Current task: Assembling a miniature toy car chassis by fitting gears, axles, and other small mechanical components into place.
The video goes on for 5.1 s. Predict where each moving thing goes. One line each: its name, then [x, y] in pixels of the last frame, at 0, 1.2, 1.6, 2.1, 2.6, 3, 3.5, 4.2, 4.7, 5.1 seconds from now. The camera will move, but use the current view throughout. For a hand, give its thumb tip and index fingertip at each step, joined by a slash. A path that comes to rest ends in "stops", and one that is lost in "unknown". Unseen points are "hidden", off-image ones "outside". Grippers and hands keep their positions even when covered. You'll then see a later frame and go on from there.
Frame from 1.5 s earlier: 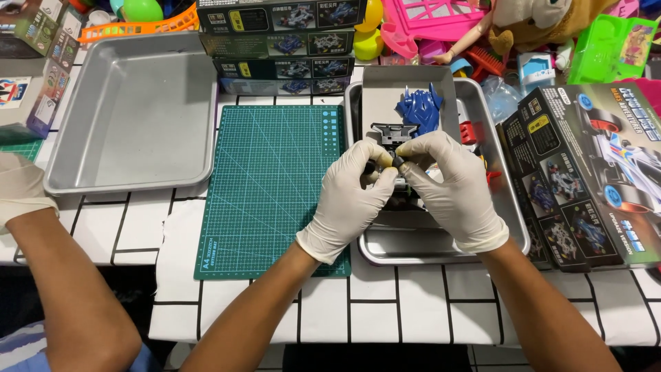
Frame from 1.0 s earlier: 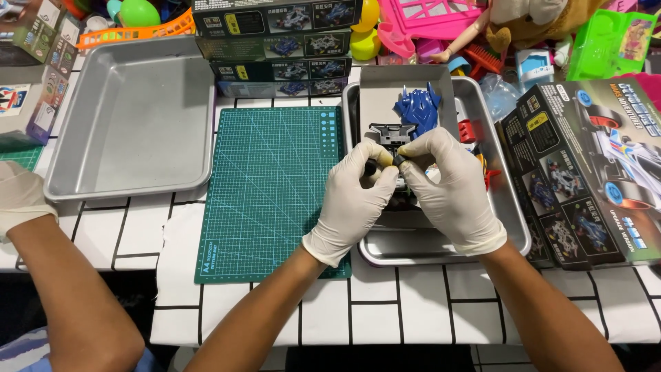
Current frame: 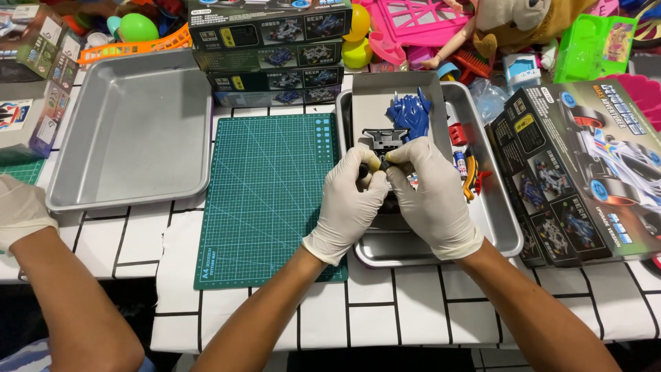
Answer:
right hand: [392, 165]/[391, 157] [392, 160]/[391, 157] [391, 159]/[391, 157] [391, 157]/[390, 156] [381, 166]/[376, 162] [397, 160]/[390, 156] [393, 166]/[387, 161] [396, 166]/[388, 158] [400, 167]/[392, 157] [398, 170]/[394, 161]

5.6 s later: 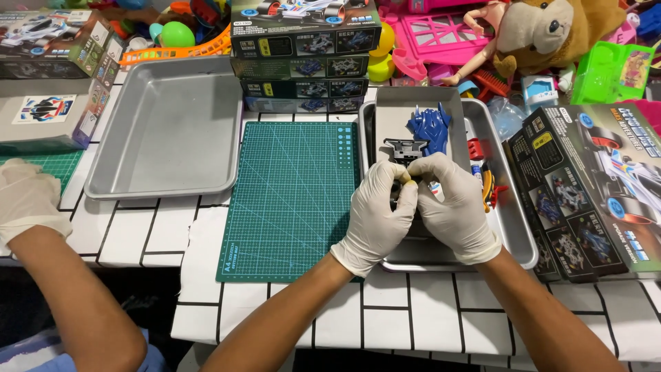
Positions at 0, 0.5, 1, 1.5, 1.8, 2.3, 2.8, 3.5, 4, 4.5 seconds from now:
small black wheel: hidden [415, 173] [454, 173] [441, 190] stops
left hand: [409, 182]/[406, 182] [406, 179]/[401, 178] [394, 175]/[412, 156] [397, 171]/[401, 165] [407, 177]/[406, 168] [405, 177]/[402, 173] stops
right hand: [415, 173]/[407, 171] [404, 176]/[397, 160] [457, 180]/[451, 165] [457, 186]/[460, 183] [413, 191]/[411, 171] [413, 176]/[411, 165] [414, 174]/[410, 168] [416, 173]/[416, 173] [422, 176]/[420, 172] [415, 174]/[412, 169]

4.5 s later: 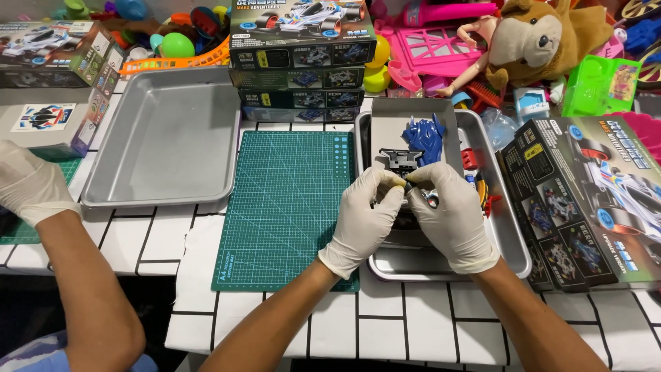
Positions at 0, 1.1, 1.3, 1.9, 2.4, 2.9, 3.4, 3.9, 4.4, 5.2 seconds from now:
black toy car chassis: [401, 173] [401, 173] [401, 173] [401, 173] [404, 190] [401, 176] [424, 161] [411, 164] [431, 155] [439, 188]
left hand: [399, 188]/[400, 184] [405, 185]/[410, 182] [395, 179]/[399, 172] [432, 190]/[439, 162] [397, 183]/[381, 171] [385, 184]/[375, 180] [416, 173]/[396, 160] [420, 168]/[413, 154] [434, 186]/[421, 163] [445, 214]/[432, 149]
right hand: [410, 183]/[407, 179] [410, 186]/[406, 185] [414, 187]/[402, 181] [466, 149]/[455, 149] [428, 197]/[428, 188] [423, 193]/[426, 183] [443, 161]/[445, 153] [423, 180]/[424, 173] [439, 158]/[459, 133] [433, 176]/[432, 154]

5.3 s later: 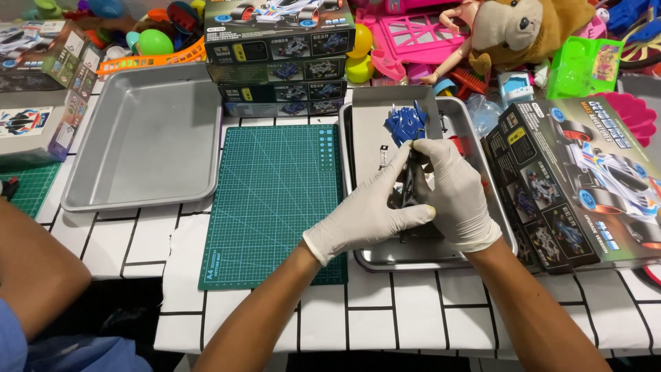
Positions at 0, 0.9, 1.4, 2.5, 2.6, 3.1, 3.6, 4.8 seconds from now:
right hand: [417, 164]/[414, 144] [417, 177]/[417, 142] [420, 175]/[422, 147] [418, 163]/[427, 148] [417, 164]/[422, 142] [418, 166]/[426, 150] [416, 159]/[420, 141] [431, 155]/[421, 140]

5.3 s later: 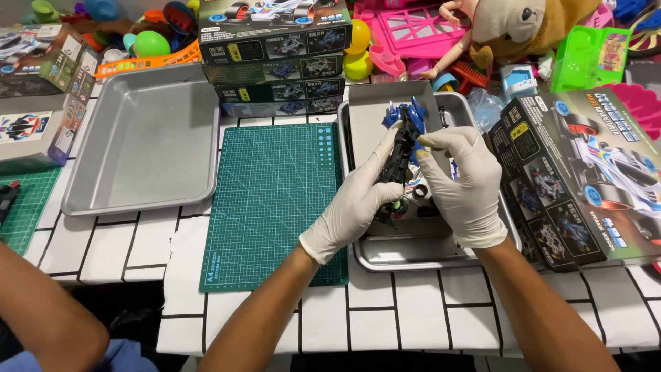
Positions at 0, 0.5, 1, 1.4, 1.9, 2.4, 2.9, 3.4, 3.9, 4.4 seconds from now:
black toy car chassis: [398, 165] [403, 172] [402, 171] [397, 168] [394, 159] [372, 143] [387, 133] [388, 135] [385, 136] [380, 133]
left hand: [405, 189]/[400, 118] [419, 200]/[413, 129] [419, 197]/[411, 130] [412, 192]/[402, 127] [401, 182]/[400, 124] [379, 149]/[361, 120] [407, 161]/[397, 146] [416, 163]/[409, 165] [406, 160]/[401, 157] [406, 158]/[398, 156]
right hand: [420, 148]/[422, 137] [416, 150]/[421, 147] [411, 158]/[418, 151] [420, 153]/[422, 149] [416, 152]/[417, 145] [396, 176]/[399, 160] [407, 163]/[412, 148] [411, 164]/[412, 155] [447, 134]/[433, 136] [404, 172]/[396, 161]

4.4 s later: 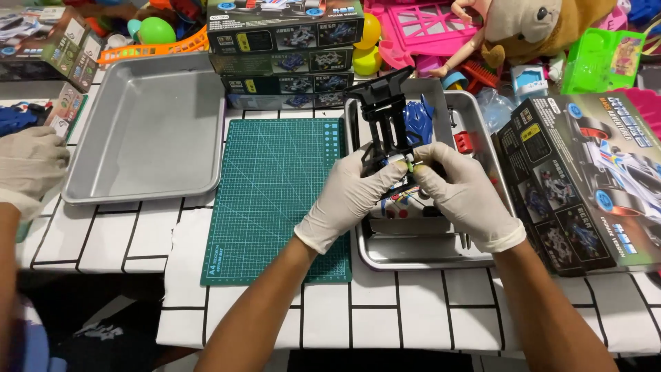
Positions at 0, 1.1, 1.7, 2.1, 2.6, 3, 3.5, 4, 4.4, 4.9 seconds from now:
black toy car chassis: [389, 129] [404, 123] [400, 121] [408, 120] [414, 117] [411, 119] [415, 121] [406, 122] [407, 125] [406, 128]
left hand: [416, 155]/[408, 153] [398, 164]/[396, 159] [397, 164]/[388, 144] [408, 166]/[389, 153] [398, 161]/[394, 151] [397, 163]/[389, 156] [392, 161]/[391, 156] [392, 162]/[389, 156] [393, 165]/[392, 161] [389, 174]/[392, 164]
right hand: [412, 169]/[404, 158] [424, 158]/[424, 155] [421, 155]/[420, 149] [424, 158]/[423, 155] [433, 155]/[428, 158] [427, 157]/[424, 154] [432, 156]/[428, 160] [421, 157]/[421, 155] [426, 160]/[425, 159] [424, 160]/[424, 162]

